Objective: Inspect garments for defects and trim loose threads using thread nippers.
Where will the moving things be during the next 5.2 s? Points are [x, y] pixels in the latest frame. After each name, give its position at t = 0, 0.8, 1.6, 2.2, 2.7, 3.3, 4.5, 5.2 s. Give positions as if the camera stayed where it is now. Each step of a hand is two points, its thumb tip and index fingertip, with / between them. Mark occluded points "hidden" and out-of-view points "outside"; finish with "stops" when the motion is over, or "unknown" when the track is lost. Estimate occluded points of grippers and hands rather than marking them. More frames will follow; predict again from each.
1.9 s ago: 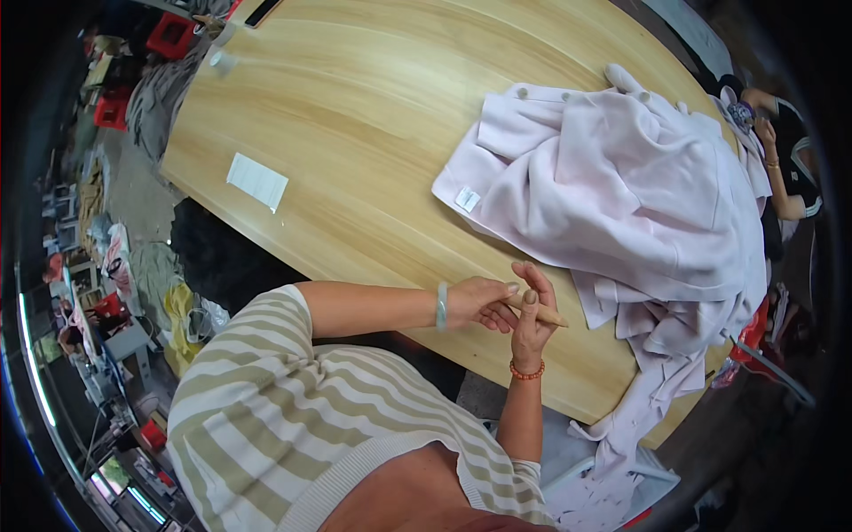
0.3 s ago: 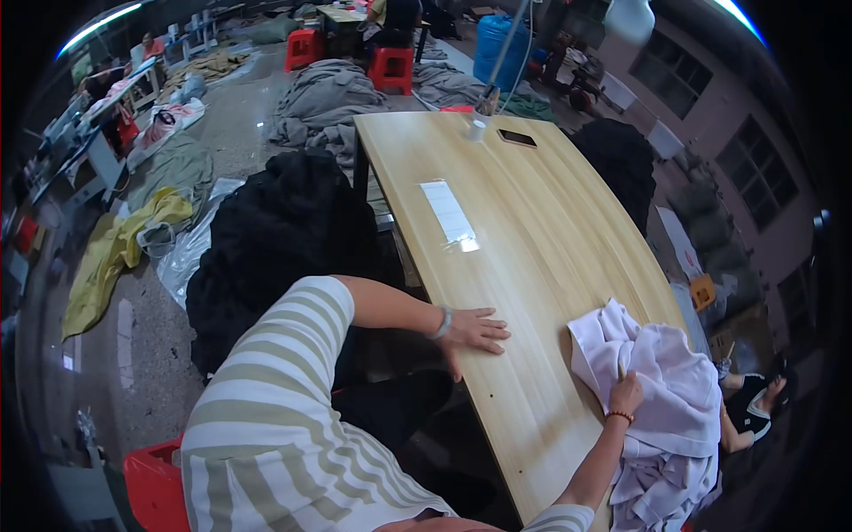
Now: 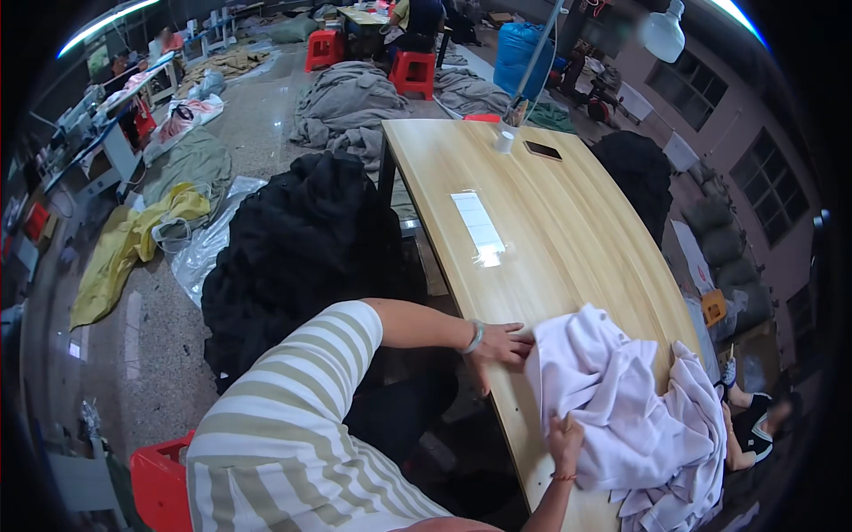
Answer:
pointed wooden stick: hidden [571, 502] [527, 468] hidden hidden [556, 419] [660, 496] [625, 504]
pale pink buttoned cardigan: [606, 399] [545, 413] [570, 434] [575, 456] [603, 409] [549, 390] [567, 415] [559, 410]
left hand: [482, 389]/[528, 361] [499, 338]/[510, 328] [555, 405]/[563, 391] [572, 413]/[582, 412] [651, 285]/[632, 276] [506, 283]/[505, 281] [514, 266]/[513, 271] [540, 302]/[548, 295]
right hand: [556, 415]/[559, 425] [563, 495]/[572, 492] [516, 447]/[547, 439] [558, 502]/[571, 490] [699, 412]/[707, 409] [561, 420]/[574, 409] [650, 477]/[645, 477] [604, 466]/[611, 471]

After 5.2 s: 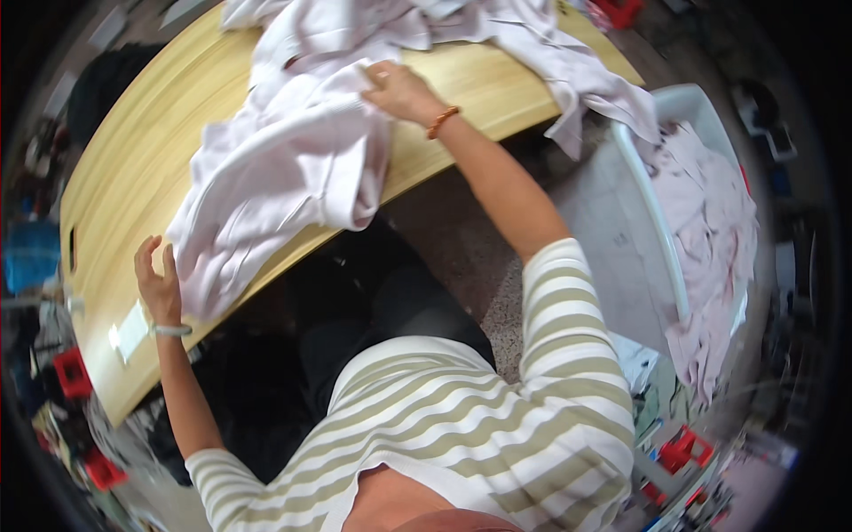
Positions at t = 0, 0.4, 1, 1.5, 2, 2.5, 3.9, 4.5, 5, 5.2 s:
pointed wooden stick: [419, 55] [432, 69] [434, 68] [442, 80] stops
black thread nippers: hidden [563, 6] [563, 6] [563, 6] [563, 6] [571, 13] [315, 289] [428, 192] [380, 91] [394, 89]
pale pink buttoned cardigan: [280, 180] [296, 161] [289, 161] [302, 150] [291, 157] [297, 153] [265, 197] [265, 197] [275, 189] [279, 194]
left hand: [166, 248]/[158, 240] [332, 135]/[328, 99] [343, 152]/[345, 123] [346, 146]/[343, 109] [341, 160]/[333, 130] [345, 158]/[346, 122] [323, 294]/[330, 281] [299, 264]/[297, 252] [231, 256]/[227, 246] [231, 285]/[226, 283]
right hand: [360, 93]/[375, 76] [429, 78]/[427, 69] [442, 77]/[443, 56] [557, 29]/[564, 27] [555, 13]/[558, 17] [578, 22]/[584, 21] [518, 230]/[521, 208] [418, 195]/[399, 199] [361, 100]/[381, 109] [369, 102]/[379, 104]

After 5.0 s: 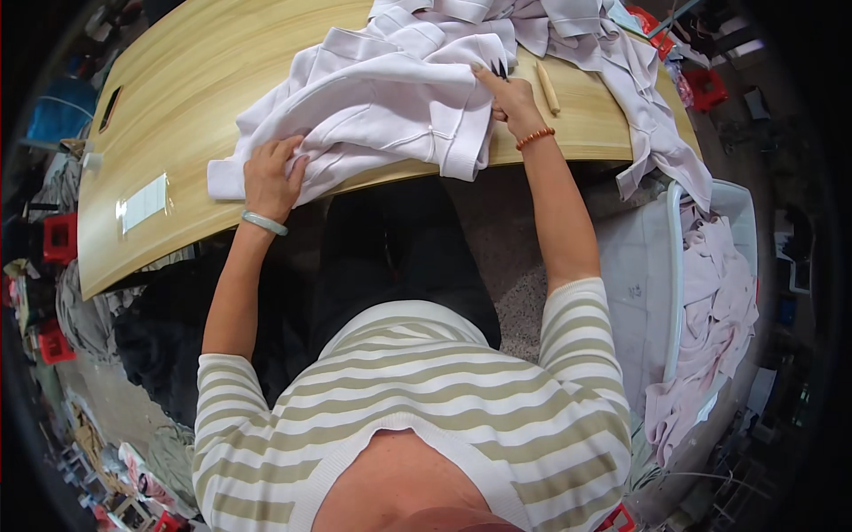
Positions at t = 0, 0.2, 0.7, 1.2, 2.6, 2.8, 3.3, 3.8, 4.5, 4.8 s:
black thread nippers: [501, 73] [517, 77] [552, 171] [546, 165] [508, 153] [515, 158] [562, 142] [561, 111] [457, 145] [488, 137]
pale pink buttoned cardigan: [373, 113] [378, 118] [398, 136] [416, 128] [414, 114] [413, 110] [423, 128] [412, 125] [398, 119] [400, 118]
left hand: [298, 157]/[300, 146] [285, 185]/[281, 181] [464, 126]/[465, 78] [498, 158]/[496, 145] [464, 138]/[471, 139] [471, 139]/[474, 142] [421, 151]/[428, 133] [425, 153]/[426, 148] [420, 139]/[427, 138] [426, 140]/[430, 140]
right hand: [477, 73]/[491, 89] [490, 77]/[495, 83] [519, 157]/[513, 144] [522, 163]/[516, 145] [498, 157]/[503, 127] [505, 160]/[514, 129] [535, 131]/[534, 130] [535, 95]/[535, 88] [456, 153]/[450, 122] [463, 150]/[469, 109]

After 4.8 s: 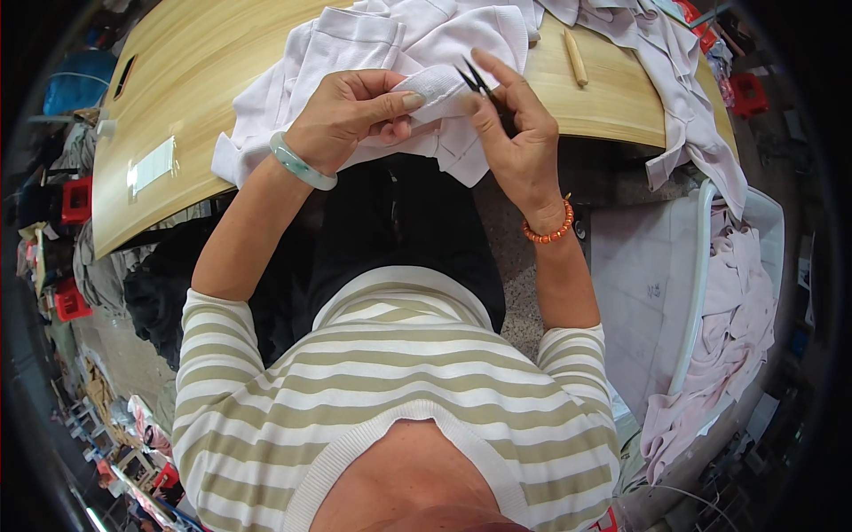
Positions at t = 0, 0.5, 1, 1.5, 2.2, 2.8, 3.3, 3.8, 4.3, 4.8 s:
black thread nippers: [489, 96] [496, 90] [471, 64] [393, 99] [426, 96] [442, 69] [407, 66] [343, 116] [401, 110] [411, 63]
pale pink buttoned cardigan: [386, 73] [376, 93] [371, 94] [362, 91] [363, 101] [348, 104] [339, 113] [334, 112] [352, 105] [341, 104]
left hand: [415, 98]/[424, 99] [359, 120]/[361, 103] [352, 114]/[362, 110] [348, 98]/[366, 97] [339, 121]/[344, 116] [318, 140]/[322, 120] [296, 131]/[308, 128] [301, 131]/[318, 127] [306, 140]/[310, 127] [258, 143]/[273, 134]
right hand: [460, 110]/[467, 64] [464, 91]/[470, 76] [454, 71]/[460, 47] [395, 108]/[387, 73] [396, 110]/[394, 90] [411, 81]/[409, 65] [391, 83]/[389, 50] [349, 128]/[331, 97] [372, 124]/[374, 113] [384, 75]/[388, 58]

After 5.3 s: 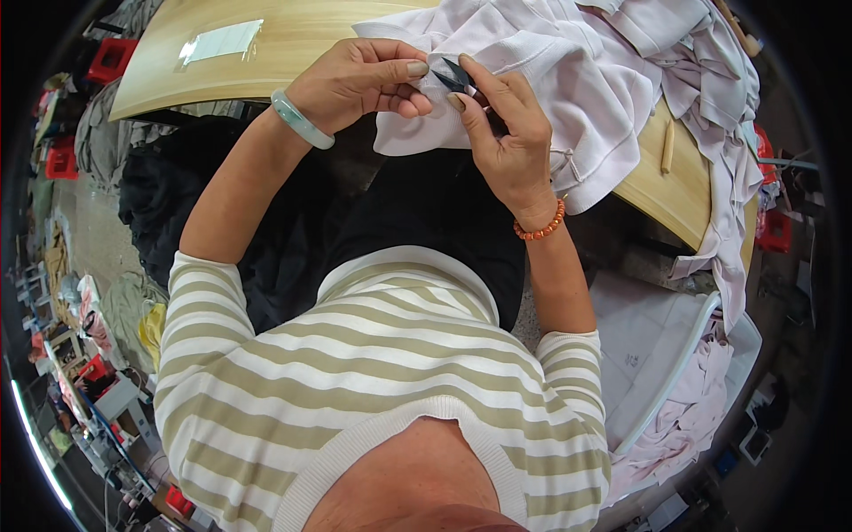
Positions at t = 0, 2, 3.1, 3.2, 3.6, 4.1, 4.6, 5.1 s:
black thread nippers: [463, 84] hidden [662, 204] [615, 197] [546, 192] [465, 192] [716, 226] hidden
pale pink buttoned cardigan: [519, 86] [513, 101] [482, 69] [477, 64] [493, 69] [517, 85] [516, 67] [327, 21]
pale pink buttoned cardigan: [692, 60] [692, 60] [692, 60] [692, 60] [692, 60] [692, 60] [692, 60] [675, 24]
left hand: [418, 60]/[434, 68] outside [337, 20]/[343, 16] [335, 15]/[340, 10] [348, 2]/outside outside [315, 47]/[318, 38] [464, 45]/[471, 4]

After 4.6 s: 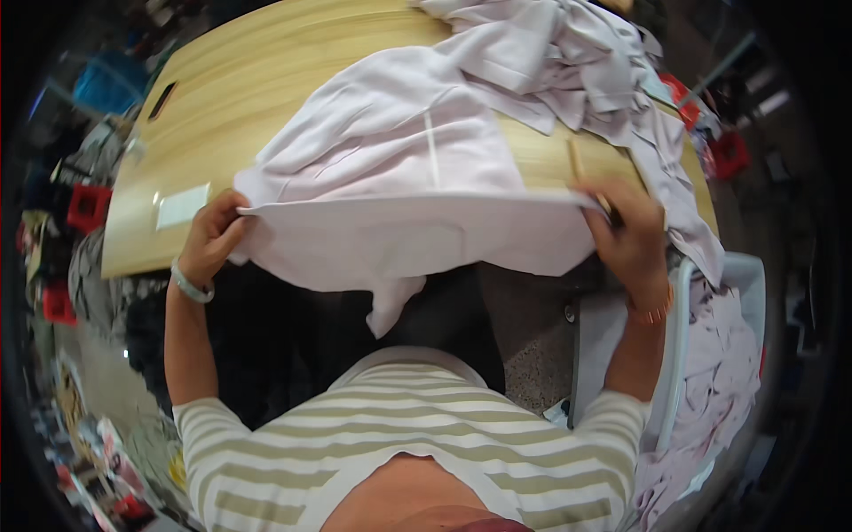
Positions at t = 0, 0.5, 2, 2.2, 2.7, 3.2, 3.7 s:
black thread nippers: [612, 215] hidden hidden [560, 65] [542, 187] [519, 202] [533, 176]
pale pink buttoned cardigan: [393, 180] [250, 192] stops
pale pink buttoned cardigan: [539, 53] [531, 35] [394, 156] [394, 173] [383, 193] [412, 185] [419, 169]
left hand: [248, 217]/[248, 208] [364, 166]/[357, 127] [274, 101]/[300, 81] [259, 202]/[270, 190] [394, 247]/[407, 199] [426, 218]/[432, 172] [486, 215]/[486, 159]
right hand: [587, 202]/[581, 187] [524, 65]/[555, 58] outside [524, 71]/[526, 83] [511, 190]/[511, 180] [490, 199]/[501, 199] [501, 158]/[499, 141]

